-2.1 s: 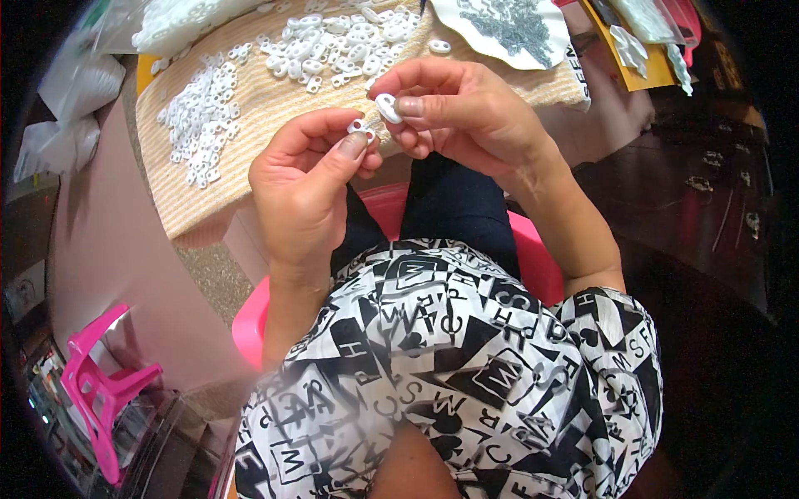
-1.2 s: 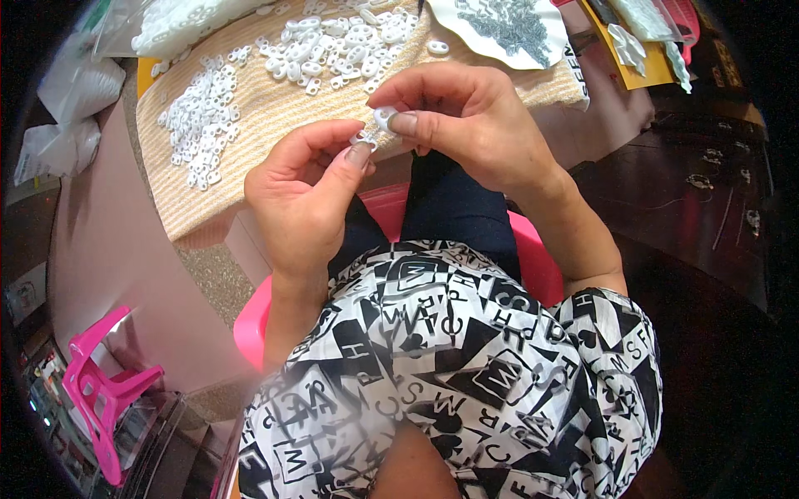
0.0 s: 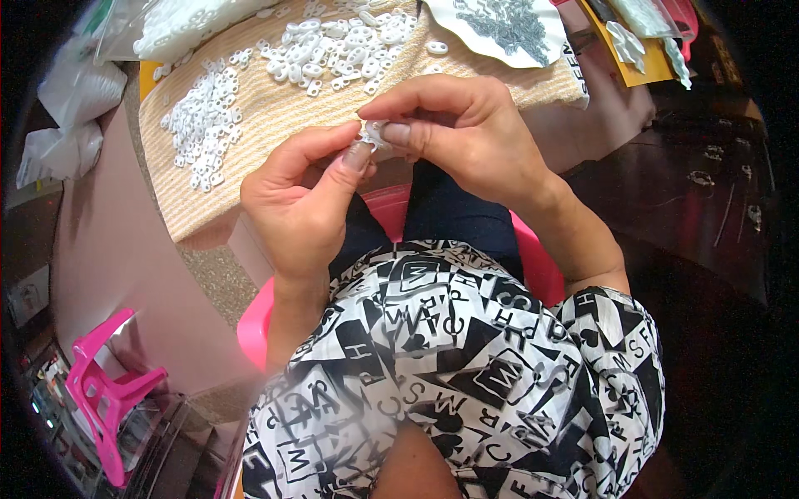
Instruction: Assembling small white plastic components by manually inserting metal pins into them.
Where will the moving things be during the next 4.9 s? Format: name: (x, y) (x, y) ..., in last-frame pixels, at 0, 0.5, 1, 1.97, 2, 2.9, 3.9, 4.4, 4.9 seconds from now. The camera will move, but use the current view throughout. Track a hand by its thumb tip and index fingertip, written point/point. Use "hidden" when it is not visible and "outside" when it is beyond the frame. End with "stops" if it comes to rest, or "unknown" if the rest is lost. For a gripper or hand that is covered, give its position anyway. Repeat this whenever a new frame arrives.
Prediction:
white plastic two-hole insert: (367, 141) (372, 147) (373, 161) (370, 161) (370, 157) hidden hidden hidden hidden
white oval plastic housing: (377, 131) (381, 135) (380, 145) (373, 151) (372, 146) hidden hidden hidden hidden
white plastic two-hole insert: hidden hidden hidden hidden hidden hidden hidden (310, 75) (306, 103)
left hand: (358, 149)/(352, 127) (368, 155)/(361, 133) (379, 175)/(372, 130) (382, 167)/(363, 144) (380, 166)/(361, 138) (322, 130)/(312, 108) (339, 77)/(338, 67) (309, 81)/(311, 65) (302, 112)/(300, 87)
right hand: (386, 132)/(369, 119) (393, 141)/(382, 131) (391, 138)/(382, 137) (382, 154)/(379, 147) (384, 149)/(378, 143) outside (495, 18)/(490, 18) (501, 5)/(495, 1) (496, 10)/(489, 4)

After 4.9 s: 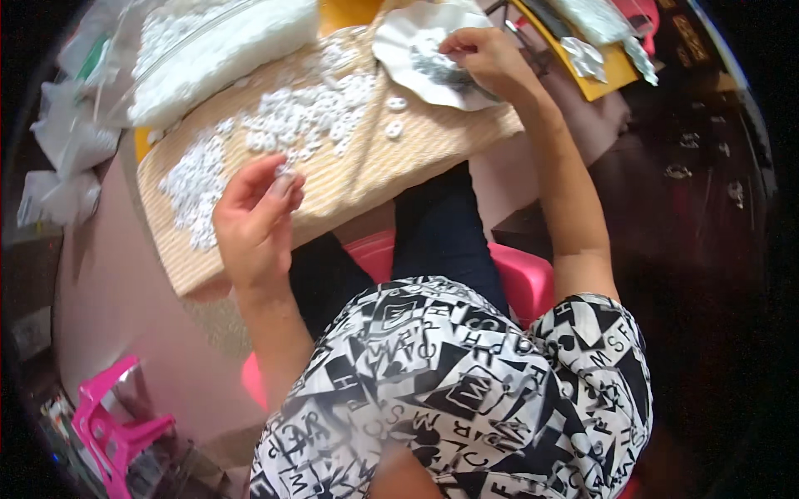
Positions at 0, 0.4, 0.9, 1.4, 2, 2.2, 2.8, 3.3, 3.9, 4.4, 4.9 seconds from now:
white plastic two-hole insert: (285, 172) (297, 178) (299, 180) (298, 180) (298, 182) (296, 185) (298, 186) (302, 191) (286, 169) (259, 171) (269, 173)
small metal spring pin: hidden hidden hidden hidden (321, 143) (302, 170) (304, 180) (305, 192) (288, 165) (262, 166) (272, 168)
left hand: (282, 181)/(279, 157) (294, 185)/(292, 164) (297, 188)/(295, 166) (294, 189)/(292, 166) (298, 194)/(290, 165) (294, 195)/(290, 173) (297, 193)/(292, 175) (305, 197)/(299, 184) (286, 178)/(281, 166) (258, 178)/(253, 165) (269, 181)/(265, 165)
right hand: (451, 54)/(445, 48) (462, 64)/(450, 53) (436, 45)/(428, 42) (457, 30)/(450, 29) (326, 127)/(325, 139) (305, 158)/(305, 165) (306, 166)/(307, 174) (309, 179)/(310, 181) (308, 156)/(300, 149) (362, 99)/(354, 88) (337, 116)/(335, 113)

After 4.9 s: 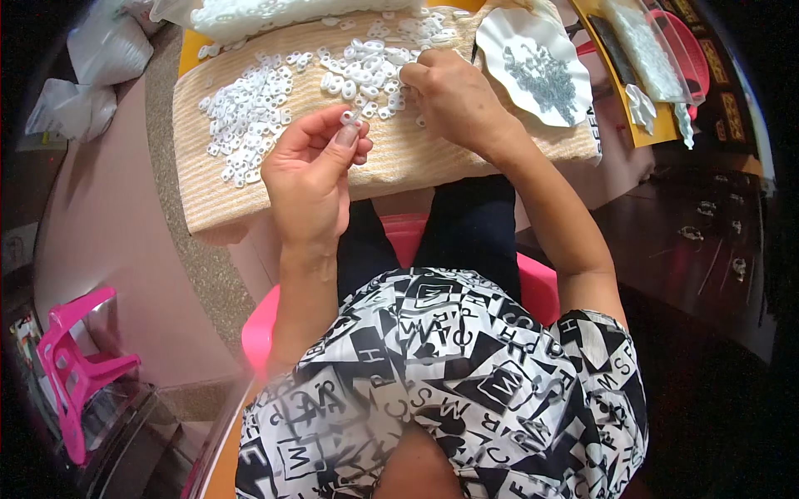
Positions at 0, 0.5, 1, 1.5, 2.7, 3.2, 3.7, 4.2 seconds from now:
white plastic two-hole insert: (351, 120) (369, 129) (388, 141) (385, 142) (398, 151) (389, 145) (396, 152) (399, 154)
small metal spring pin: (356, 115) (374, 125) (394, 137) hidden hidden (395, 140) (403, 149) hidden
white oval plastic housing: hidden (426, 88) (405, 126) (404, 143) hidden (436, 128) (424, 133) (418, 139)
left hand: (349, 128)/(347, 109) (365, 140)/(361, 117) (383, 154)/(384, 126) (379, 154)/(380, 126) (394, 160)/(393, 136) (385, 155)/(382, 135) (391, 163)/(390, 138) (397, 162)/(393, 139)
right hand: (420, 87)/(419, 83) (439, 82)/(423, 80) (415, 134)/(403, 118) (419, 150)/(408, 130) (426, 156)/(427, 145) (437, 134)/(429, 111) (438, 137)/(424, 124) (428, 142)/(421, 132)

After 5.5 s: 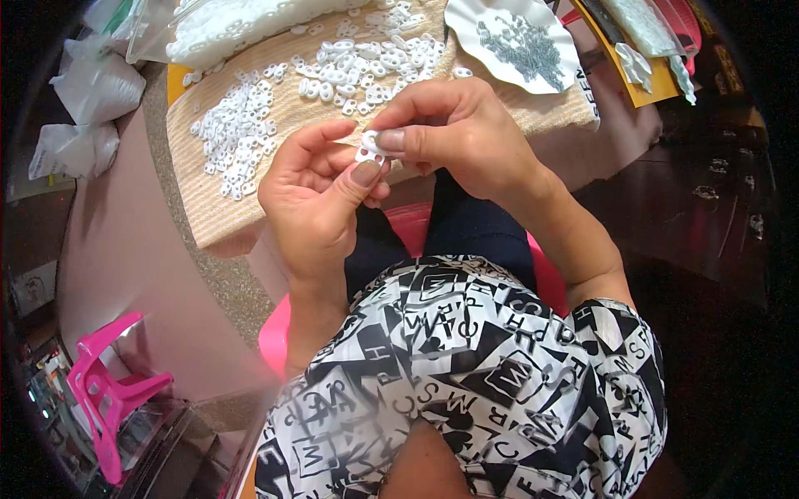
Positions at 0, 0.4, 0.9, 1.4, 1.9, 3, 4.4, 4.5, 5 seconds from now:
white oval plastic housing: (373, 141) (377, 144) (378, 143) (375, 142) (380, 120) (392, 111) (382, 123) (381, 121) (378, 129)
left hand: (372, 161)/(356, 135) (378, 169)/(360, 127) (378, 175)/(362, 135) (376, 166)/(359, 125) (358, 157)/(347, 129) (369, 159)/(355, 155) (362, 151)/(349, 135) (363, 150)/(350, 134) (367, 154)/(355, 138)
right hand: (385, 141)/(377, 138) (385, 145)/(379, 137) (384, 142)/(380, 144) (388, 144)/(381, 136) (389, 121)/(385, 104) (412, 101)/(381, 94) (392, 125)/(380, 116) (393, 125)/(381, 117) (391, 132)/(382, 121)

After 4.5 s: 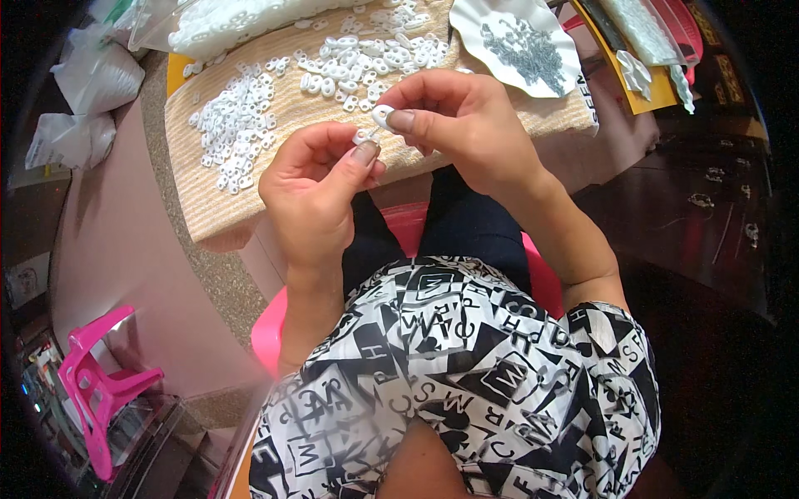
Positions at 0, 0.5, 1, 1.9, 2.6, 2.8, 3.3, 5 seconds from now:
white plastic two-hole insert: (366, 137) (370, 142) (377, 154) hidden (370, 135) (419, 56) hidden hidden
white oval plastic housing: (385, 117) (381, 125) (381, 140) hidden (376, 123) (425, 49) hidden hidden
left hand: (365, 146)/(352, 129) (369, 149)/(357, 134) (383, 162)/(360, 127) (397, 173)/(379, 155) (363, 148)/(357, 107) (341, 146)/(335, 118) (348, 120)/(343, 108) (390, 81)/(385, 75)
right hand: (397, 121)/(384, 113) (394, 129)/(385, 117) (394, 136)/(386, 133) (391, 153)/(389, 152) (391, 119)/(374, 119) (436, 54)/(423, 49) outside (459, 46)/(443, 41)

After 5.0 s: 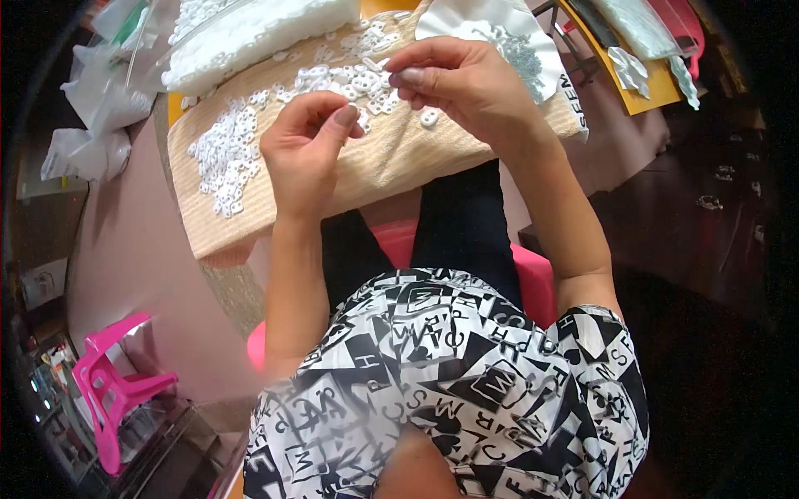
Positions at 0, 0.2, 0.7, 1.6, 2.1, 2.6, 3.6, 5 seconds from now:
white plastic two-hole insert: hidden (347, 146) (334, 154) (344, 163) (338, 154) (303, 154) (334, 156) (252, 162)
small metal spring pin: hidden (354, 121) (343, 138) (349, 164) (341, 158) (308, 150) (339, 156) (255, 162)
left hand: (350, 109)/(346, 104) (339, 149)/(336, 127) (326, 160)/(324, 141) (338, 168)/(335, 152) (334, 161)/(332, 149) (297, 162)/(295, 144) (319, 164)/(319, 146) (252, 173)/(241, 157)
right hand: (407, 67)/(393, 64) (367, 118)/(354, 114) (354, 136)/(349, 134) (359, 154)/(356, 149) (348, 152)/(345, 153) (399, 82)/(391, 77) (371, 132)/(361, 120) (389, 79)/(379, 71)

